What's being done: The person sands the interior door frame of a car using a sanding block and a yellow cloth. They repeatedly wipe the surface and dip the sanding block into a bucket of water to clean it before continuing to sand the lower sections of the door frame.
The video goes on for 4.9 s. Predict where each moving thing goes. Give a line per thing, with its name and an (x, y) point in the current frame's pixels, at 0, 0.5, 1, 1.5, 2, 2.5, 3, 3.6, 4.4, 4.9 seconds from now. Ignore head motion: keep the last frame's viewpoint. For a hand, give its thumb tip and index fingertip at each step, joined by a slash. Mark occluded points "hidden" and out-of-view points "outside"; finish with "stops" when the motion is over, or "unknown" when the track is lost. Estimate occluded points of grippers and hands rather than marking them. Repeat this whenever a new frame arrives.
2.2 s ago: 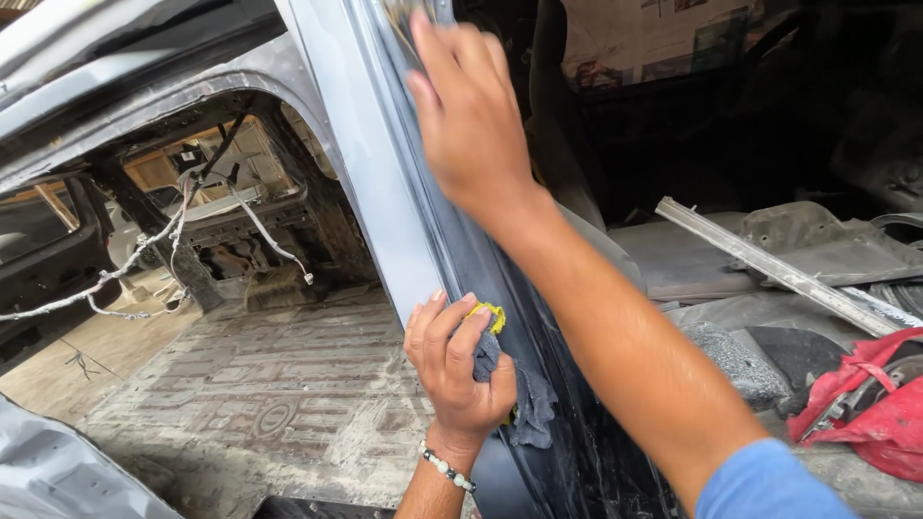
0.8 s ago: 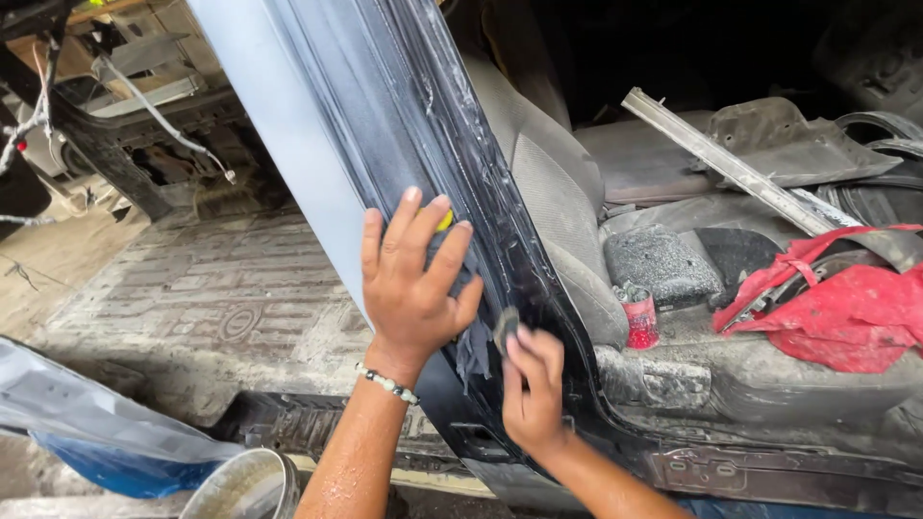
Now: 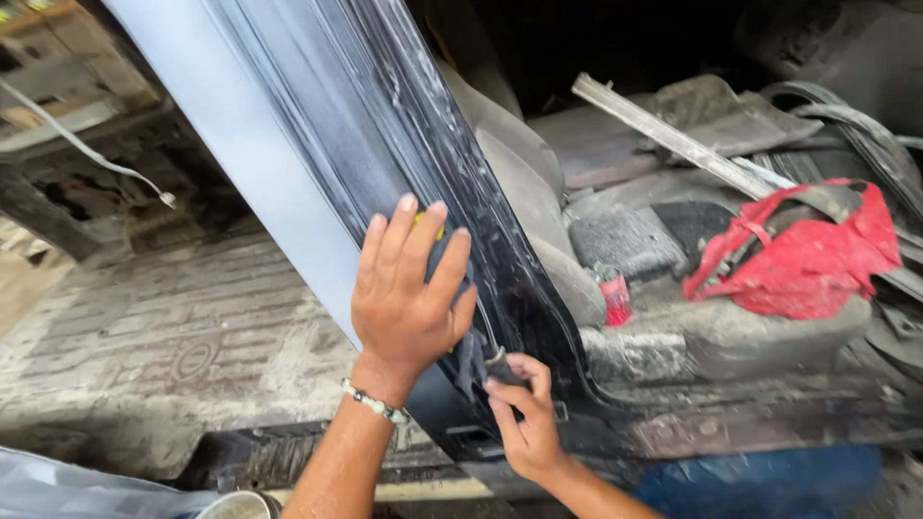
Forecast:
yellow and gray cloth: (444, 274) (446, 294) (442, 284) (446, 287) (447, 276) (448, 262) (469, 300) (498, 333) (416, 168) outside
small dark sanding block: (503, 371) (531, 318) (509, 274) (514, 332) (512, 326) (505, 346) (525, 383) (519, 386) (502, 369) (279, 28)
left hand: (465, 272)/(464, 235) (466, 289)/(468, 254) (462, 283)/(466, 253) (466, 284)/(470, 254) (475, 282)/(478, 255) (478, 283)/(483, 258) (510, 313)/(512, 299) (528, 348)/(531, 330) (427, 183)/(424, 157) outside
right hand: (496, 384)/(493, 371) (525, 333)/(547, 313) (510, 291)/(536, 280) (507, 327)/(528, 319) (508, 334)/(530, 329) (511, 366)/(516, 336) (516, 377)/(517, 362) (516, 378)/(519, 369) (495, 377)/(504, 354) (298, 89)/(289, 32)

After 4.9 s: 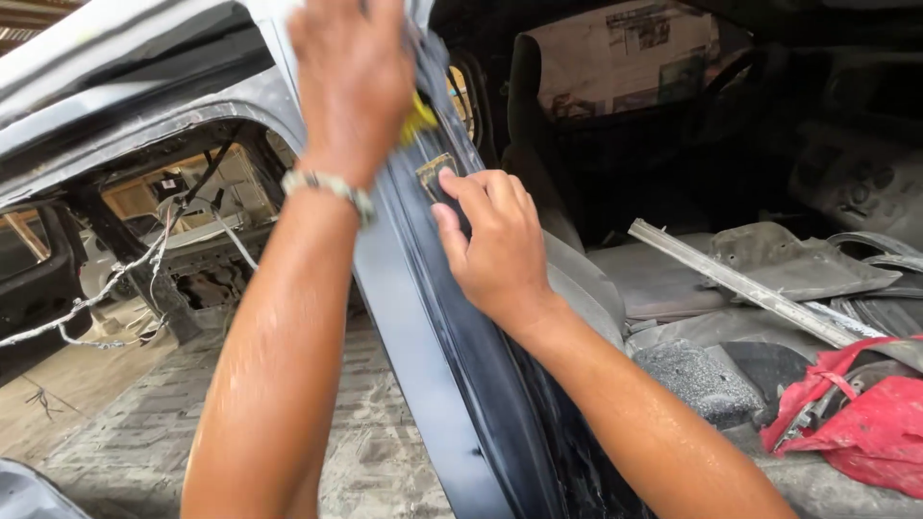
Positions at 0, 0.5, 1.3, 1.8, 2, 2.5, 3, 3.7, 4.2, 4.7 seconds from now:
yellow and gray cloth: (411, 101) (448, 117) (505, 232) (555, 511) outside outside outside outside outside outside
small dark sanding block: (441, 182) (522, 379) outside outside outside outside outside hidden hidden hidden
left hand: (401, 52)/(398, 34) (437, 120)/(422, 106) (500, 223)/(483, 209) outside/(622, 495) outside outside outside outside outside outside
right hand: (445, 220)/(448, 184) (520, 403)/(527, 374) outside/(610, 502) outside outside outside outside outside outside outside

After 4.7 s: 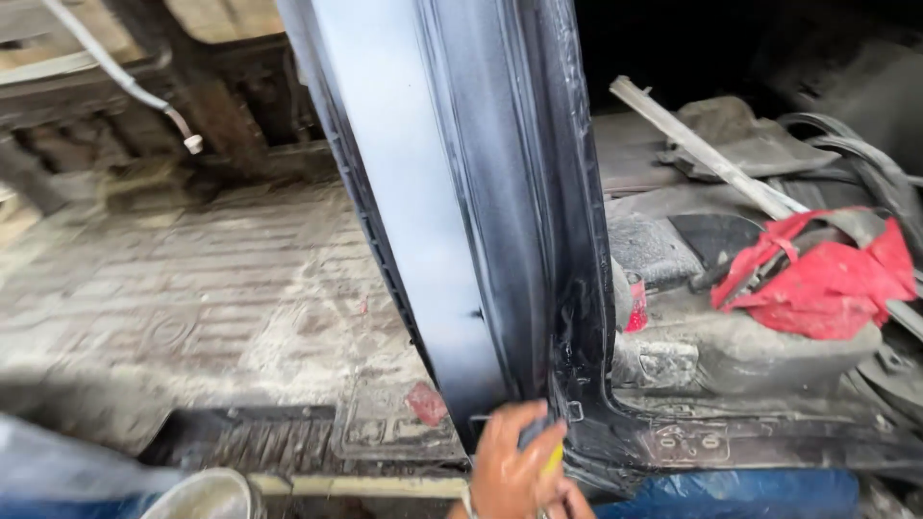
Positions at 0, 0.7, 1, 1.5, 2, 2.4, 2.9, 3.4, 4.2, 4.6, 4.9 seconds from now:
yellow and gray cloth: (542, 444) (738, 175) (709, 219) (668, 282) (657, 146) outside outside (661, 377) (674, 438) (684, 250) (704, 329)
small dark sanding block: hidden (667, 445) (640, 475) (632, 457) (650, 354) (653, 179) (653, 216) (685, 344) (682, 482) (667, 436) (712, 436)
left hand: (554, 455)/(558, 427) (750, 179)/(777, 78) (672, 483)/(710, 419) (681, 267)/(652, 169) (700, 105)/outside outside outside (673, 364)/(623, 305) (660, 427)/(659, 384) (712, 182)/(679, 35) (727, 299)/(682, 188)
right hand: (547, 507)/(545, 490) (682, 440)/(667, 420) (658, 456)/(653, 437) (655, 450)/(633, 437) (660, 359)/(663, 327) (662, 188)/(679, 133) (672, 221)/(672, 175) (708, 346)/(699, 332) (695, 477)/(687, 465) (686, 428)/(674, 410) (732, 436)/(718, 420)

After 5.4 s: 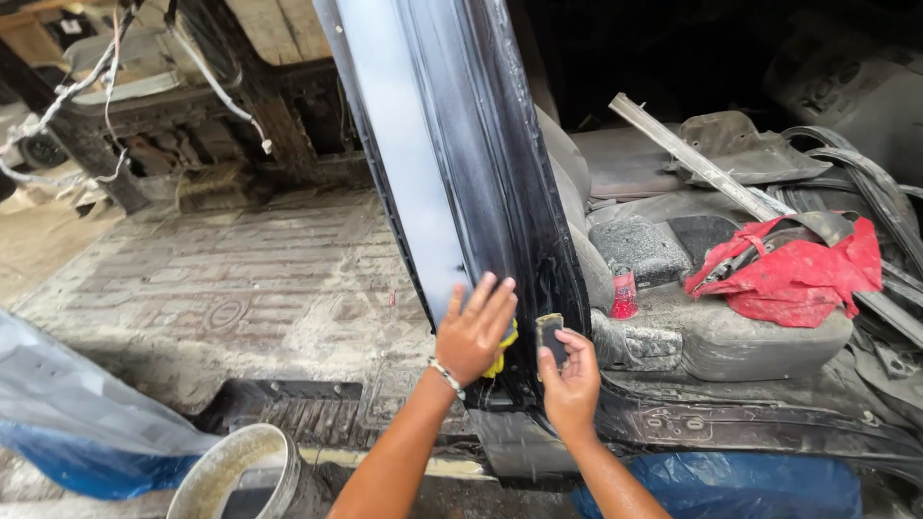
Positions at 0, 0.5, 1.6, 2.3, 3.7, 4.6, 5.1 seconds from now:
yellow and gray cloth: (500, 343) (414, 263) (417, 276) (431, 66) (364, 161) (358, 159) (365, 165)
small dark sanding block: (551, 340) (475, 283) (474, 315) (462, 236) (401, 81) (384, 34) outside
left hand: (506, 324)/(512, 288) (435, 253)/(421, 208) (430, 300)/(430, 253) (442, 47)/(424, 31) (388, 178)/(363, 148) (383, 167)/(355, 144) (388, 174)/(360, 148)
right hand: (546, 348)/(558, 333) (464, 289)/(465, 285) (464, 313)/(464, 307) (453, 253)/(451, 247) (395, 114)/(389, 92) (381, 71)/(380, 58) outside

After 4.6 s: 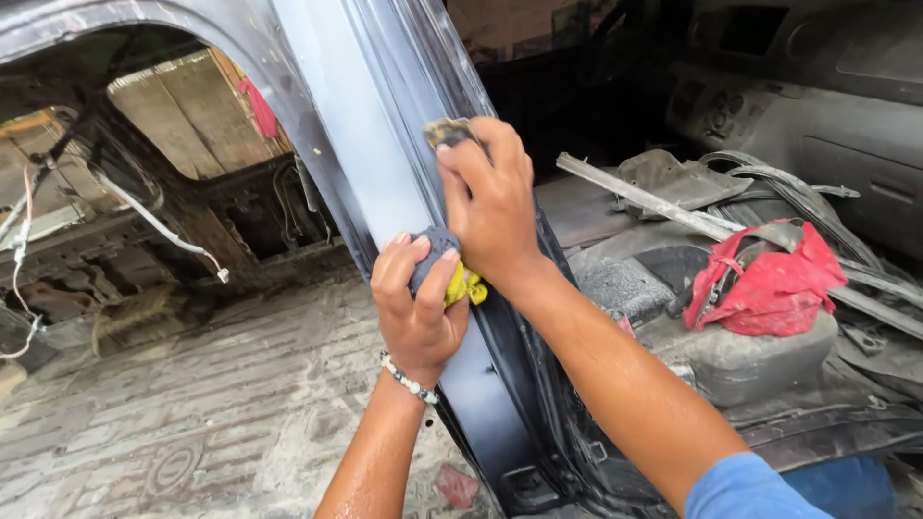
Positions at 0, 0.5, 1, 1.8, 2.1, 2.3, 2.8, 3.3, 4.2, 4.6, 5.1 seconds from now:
yellow and gray cloth: (447, 267) (453, 271) (477, 263) (566, 323) (578, 314) (571, 342) (585, 337) (592, 351) (573, 348) stops
small dark sanding block: (451, 138) (402, 22) (507, 227) (564, 383) (578, 422) (566, 432) (575, 446) (564, 398) (587, 411) (601, 444) (599, 429)
left hand: (466, 268)/(453, 253) (470, 273)/(455, 256) (486, 267)/(490, 239) (575, 342)/(592, 323) (596, 355)/(608, 336) (586, 386)/(593, 359) (593, 356)/(599, 336) (588, 355)/(595, 341) (613, 277)/(607, 275) (600, 420)/(588, 376) (613, 328)/(624, 307)
right hand: (449, 173)/(450, 161) (394, 60)/(402, 49) (505, 263)/(511, 250) (539, 381)/(540, 372) (568, 438)/(578, 434) (559, 422)/(567, 413) (562, 446)/(572, 442) (574, 413)/(574, 406) (591, 409)/(592, 401) (606, 433)/(603, 431) (604, 422)/(605, 417)

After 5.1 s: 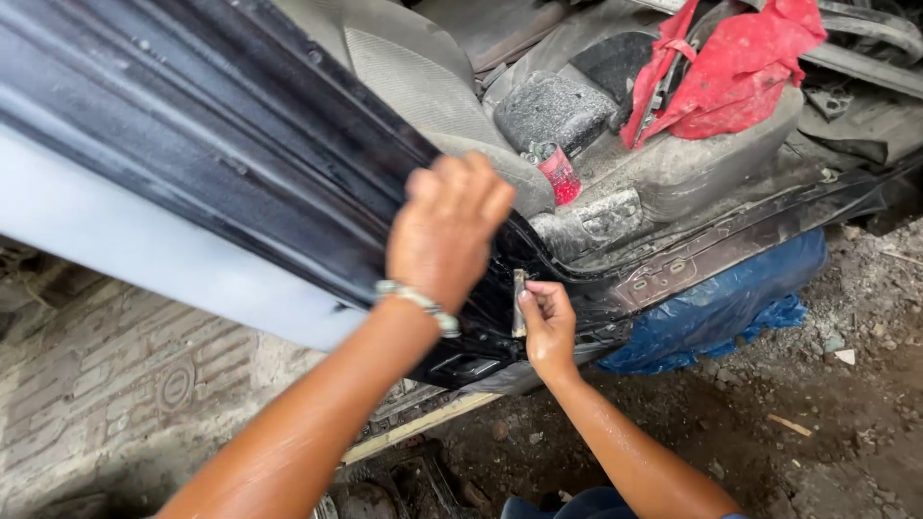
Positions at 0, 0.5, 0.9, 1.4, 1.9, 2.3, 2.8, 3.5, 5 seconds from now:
yellow and gray cloth: (449, 242) (449, 248) (450, 252) (480, 278) (498, 305) (522, 312) (509, 311) (483, 311) hidden
small dark sanding block: (519, 303) (540, 318) (538, 315) (541, 341) (550, 336) (581, 344) (608, 350) (559, 310) (551, 313)
left hand: (474, 211)/(482, 179) (475, 247)/(469, 234) (492, 263)/(482, 227) (514, 294)/(515, 275) (518, 332)/(519, 309) (552, 325)/(547, 314) (561, 331)/(560, 320) (493, 320)/(496, 297) (493, 324)/(494, 306)
right hand: (523, 294)/(524, 288) (540, 307)/(546, 301) (538, 306)/(543, 300) (545, 330)/(546, 329) (556, 326)/(556, 324) (585, 334)/(586, 333) (609, 340)/(611, 338) (547, 319)/(544, 318) (556, 318)/(557, 317)

